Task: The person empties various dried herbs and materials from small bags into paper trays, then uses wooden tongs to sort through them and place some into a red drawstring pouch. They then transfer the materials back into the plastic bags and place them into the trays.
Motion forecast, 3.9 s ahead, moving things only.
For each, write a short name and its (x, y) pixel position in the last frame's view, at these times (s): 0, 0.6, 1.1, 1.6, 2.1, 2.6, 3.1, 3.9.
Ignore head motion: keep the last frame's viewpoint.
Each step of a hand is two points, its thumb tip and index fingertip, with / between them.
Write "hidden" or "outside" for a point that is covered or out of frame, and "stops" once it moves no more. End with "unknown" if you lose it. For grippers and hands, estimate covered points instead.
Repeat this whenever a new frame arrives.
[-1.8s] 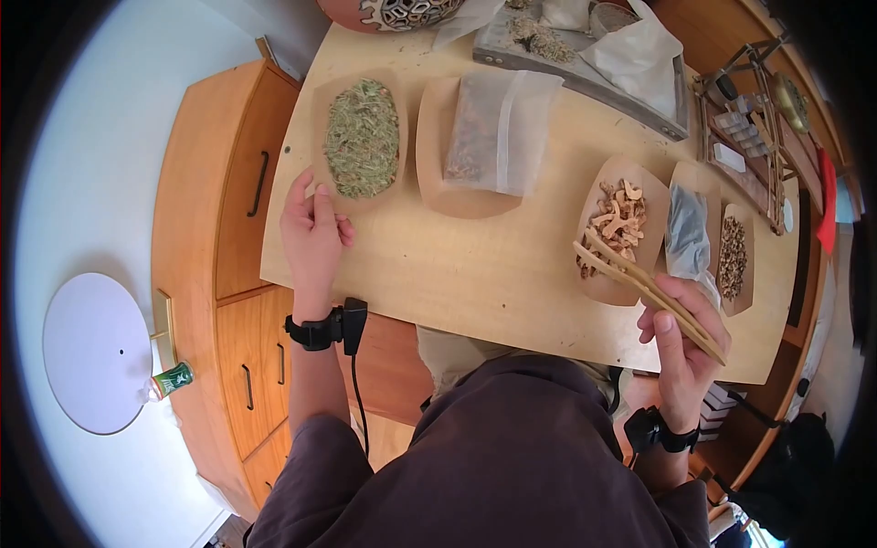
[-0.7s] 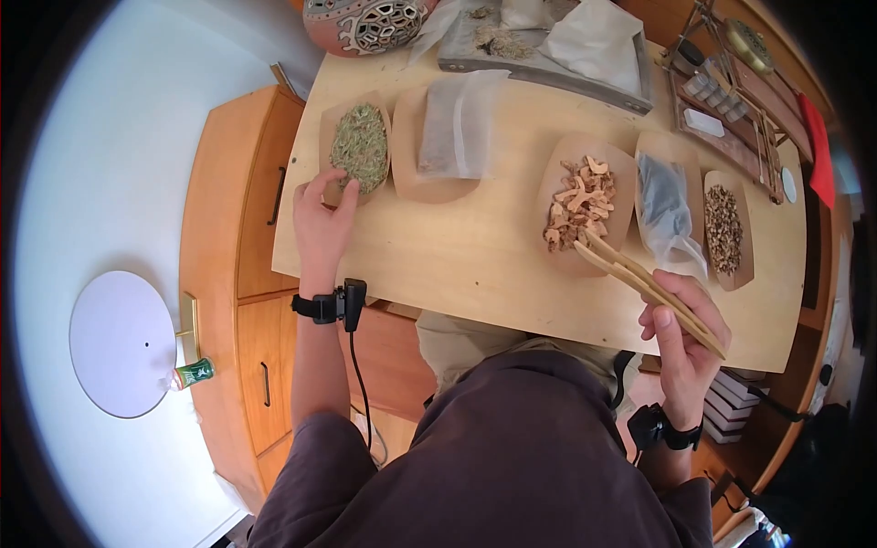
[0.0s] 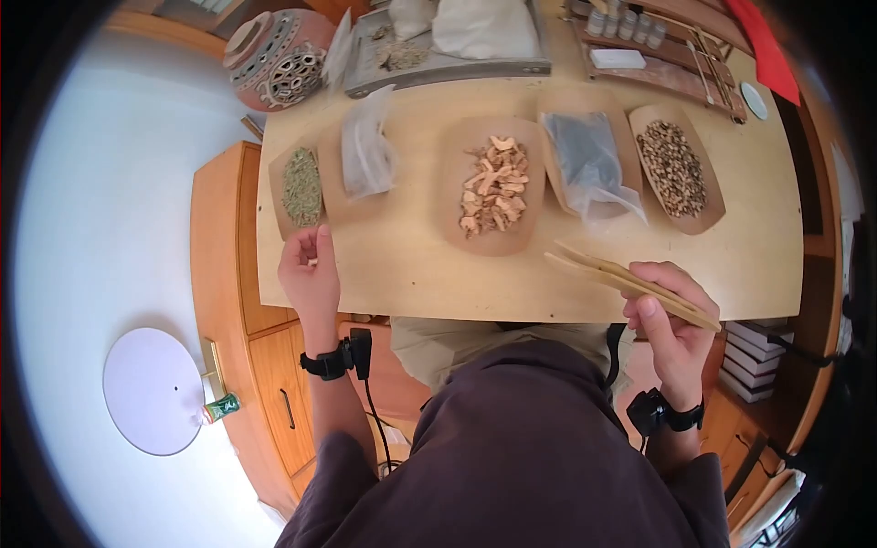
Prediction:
wooden tongs: (634, 285) (594, 290) (411, 245) (578, 274) (399, 262) (540, 270) (370, 250) (555, 254)
left hand: (324, 229)/(323, 233) (365, 230)/(373, 247) (368, 239)/(371, 251) (371, 239)/(373, 251) (370, 240)/(373, 250) (370, 240)/(373, 250) (367, 240)/(372, 249) (377, 143)/(358, 129)
right hand: (636, 298)/(633, 269) (601, 315)/(598, 297) (420, 268)/(407, 239) (577, 298)/(576, 277) (410, 286)/(392, 268) (536, 298)/(529, 282) (383, 265)/(360, 251) (555, 279)/(551, 252)

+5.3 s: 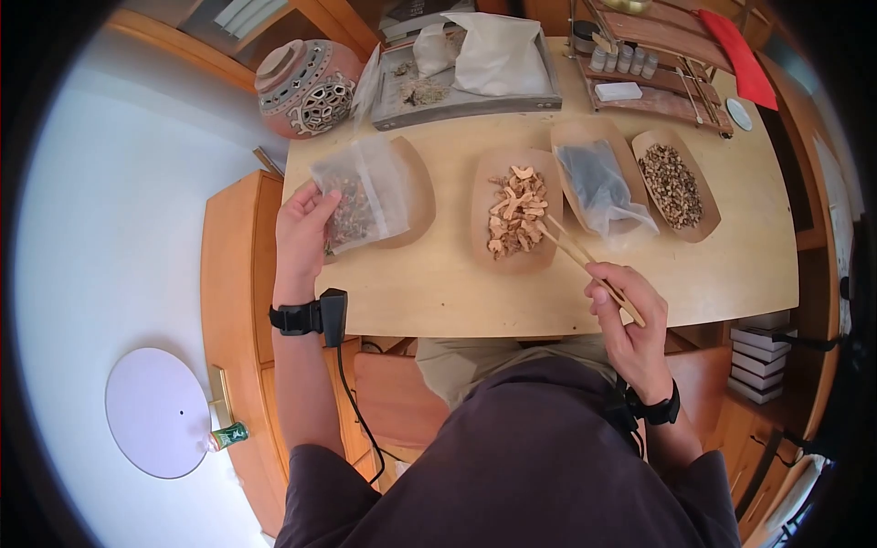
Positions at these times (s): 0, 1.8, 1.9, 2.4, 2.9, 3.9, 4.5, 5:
wooden tongs: (592, 271) (599, 278) (600, 279) (599, 279) (599, 278) (601, 280) (581, 232) (512, 155)
translucent white herb bag: (363, 193) (367, 177) (357, 176) (329, 164) (347, 172) (361, 184) (477, 264) (433, 230)
left hand: (335, 191)/(337, 176) (351, 204)/(338, 187) (345, 205)/(333, 188) (296, 204)/(291, 191) (317, 213)/(310, 195) (322, 232)/(319, 216) (416, 279)/(423, 256) (391, 278)/(395, 262)
right hand: (596, 290)/(591, 269) (602, 295)/(598, 276) (602, 296)/(598, 277) (601, 296)/(598, 277) (601, 295)/(597, 276) (605, 298)/(601, 282) (528, 243)/(544, 222) (463, 194)/(467, 184)

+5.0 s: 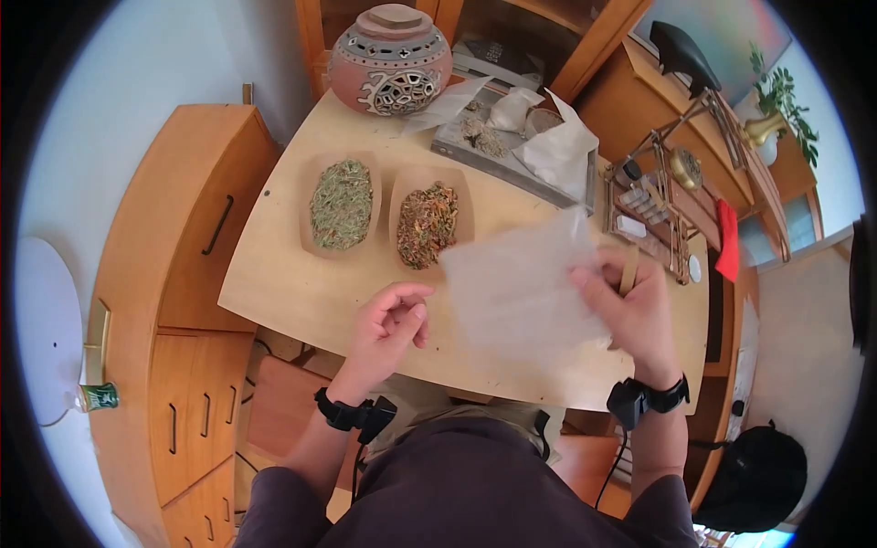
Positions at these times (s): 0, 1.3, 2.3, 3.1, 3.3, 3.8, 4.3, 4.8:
wooden tongs: (629, 271) (535, 98) (621, 302) (618, 331) (619, 342) (588, 359) (586, 340) (589, 361)
paper tray for colorful mixed herbs: (429, 222) (429, 222) (468, 239) (549, 314) (541, 311) (524, 313) (522, 321) (512, 305)
translucent white herb bag: (525, 290) (449, 103) stops
left hand: (421, 309)/(430, 294) (415, 314)/(426, 303) (430, 275)/(427, 254) (521, 349)/(517, 311) (508, 350)/(506, 310) (485, 355)/(479, 310) (484, 362)/(477, 316) (475, 345)/(468, 305)
right hand: (574, 276)/(572, 268) (497, 67)/(504, 78) (639, 321)/(637, 303) (624, 358)/(629, 338) (623, 362)/(629, 345) (589, 374)/(600, 359) (589, 353)/(598, 340) (595, 376)/(604, 362)

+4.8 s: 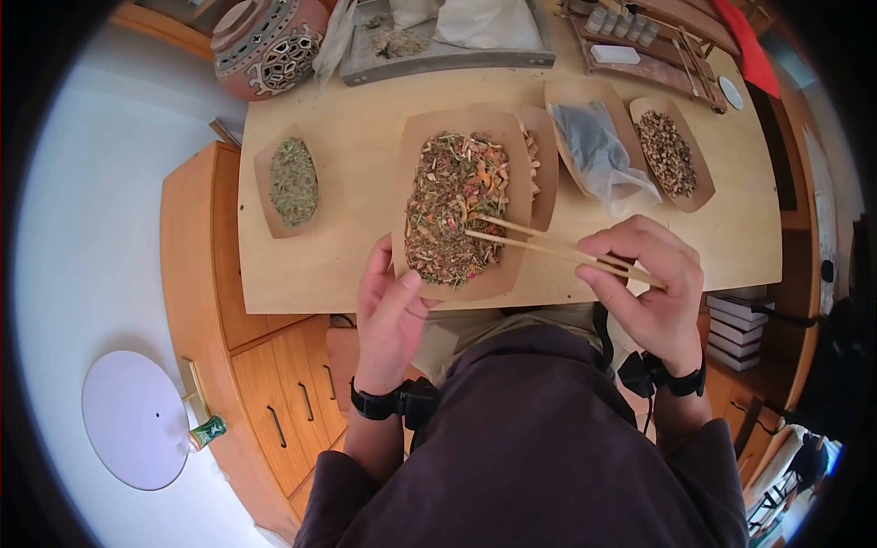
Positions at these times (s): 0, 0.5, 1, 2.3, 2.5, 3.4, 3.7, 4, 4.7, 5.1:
wooden tongs: (565, 252) (570, 201) (554, 257) (574, 228) (562, 231) (548, 290) (534, 301) (519, 289) (554, 277) (538, 295)
paper tray for colorful mixed herbs: (459, 205) (478, 216) (478, 213) (484, 213) (484, 215) (454, 200) (453, 199) (453, 199) (447, 199) (456, 199)
left hand: (411, 272)/(406, 226) (420, 290)/(413, 231) (418, 288)/(409, 227) (430, 288)/(421, 228) (428, 288)/(419, 230) (412, 271)/(407, 226) (417, 270)/(408, 225) stops
right hand: (583, 271)/(587, 248) (590, 225)/(597, 203) (574, 278)/(579, 250) (590, 253)/(602, 230) (578, 256)/(590, 232) (565, 314)/(570, 288) (549, 326)/(555, 299) (534, 313)/(541, 286) (572, 301)/(580, 278) (554, 318)/(558, 292)

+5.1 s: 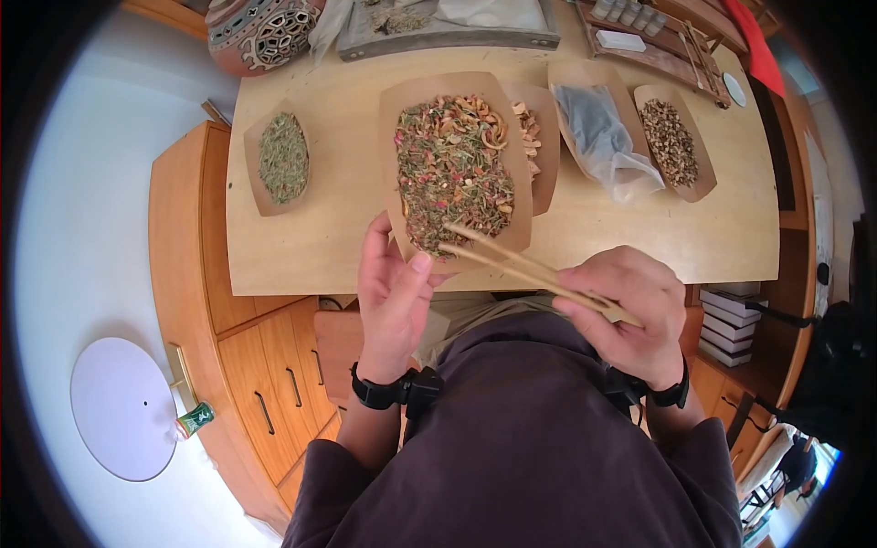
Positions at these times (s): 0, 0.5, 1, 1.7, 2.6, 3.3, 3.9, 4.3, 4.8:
wooden tongs: (541, 275) (529, 235) (560, 172) (596, 175) (605, 179) (614, 195) (662, 227) (665, 246) (638, 257)
paper tray for colorful mixed herbs: (455, 173) (480, 184) (496, 190) (489, 189) (479, 191) (409, 165) (385, 154) stops
left hand: (417, 251)/(402, 202) (439, 263)/(419, 207) (456, 274)/(438, 211) (444, 270)/(424, 206) (433, 270)/(413, 208) (369, 236)/(363, 196) (346, 197)/(354, 187) (302, 202)/(320, 199) (288, 198)/(299, 201)
right hand: (558, 301)/(564, 272) (546, 260)/(548, 230) (574, 198)/(583, 171) (617, 197)/(622, 182) (622, 206)/(632, 185) (640, 226)/(652, 203) (667, 234)/(673, 220) (684, 225)/(672, 231) (653, 237)/(644, 245)

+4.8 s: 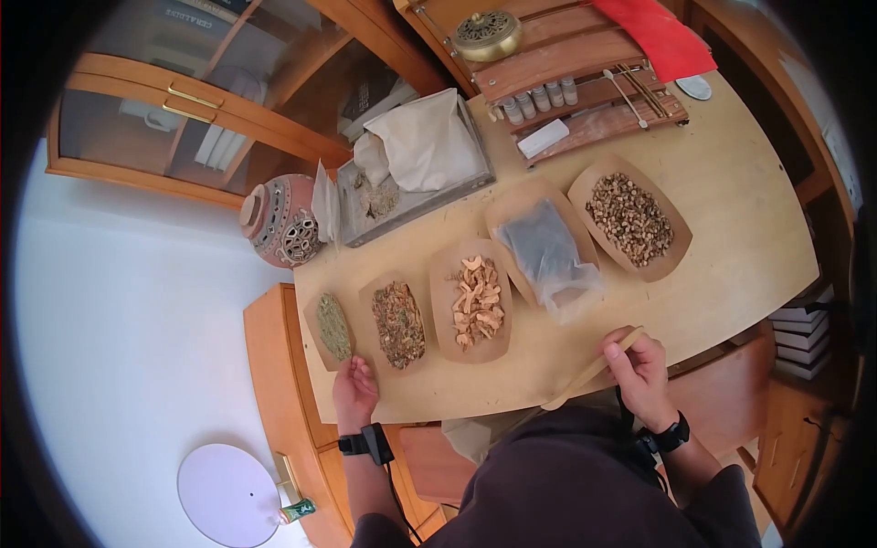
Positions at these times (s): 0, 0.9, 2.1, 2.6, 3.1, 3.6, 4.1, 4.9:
wooden tongs: (593, 369) (592, 366) (589, 363) (590, 362) (594, 364) (645, 364) (698, 292) (668, 350)
paper tray of orange dried slices: (474, 301) (474, 301) (474, 301) (474, 301) (452, 293) stops
paper tray with dark bag: (541, 244) (541, 244) (541, 244) (541, 244) (541, 244) (541, 244) (530, 265) (523, 283)
translucent bag of dark material: (548, 255) (548, 255) (548, 255) (548, 255) (548, 255) (548, 255) (534, 277) (528, 295)
paper tray of brown root pieces: (630, 218) (630, 218) (630, 218) (630, 218) (630, 218) (630, 218) (630, 221) (608, 249)
left hand: (345, 357)/(353, 359) (382, 361)/(400, 365) (374, 356)/(380, 358) (430, 363)/(452, 376) (439, 337)/(462, 345) (544, 314)/(560, 326) (529, 317)/(549, 328) (512, 325)/(546, 349)
right hand: (606, 345)/(602, 353) (611, 339)/(604, 344) (611, 335)/(604, 344) (608, 339)/(602, 342) (608, 340)/(603, 345) (664, 309)/(645, 335) (676, 256)/(695, 230) (645, 319)/(651, 302)

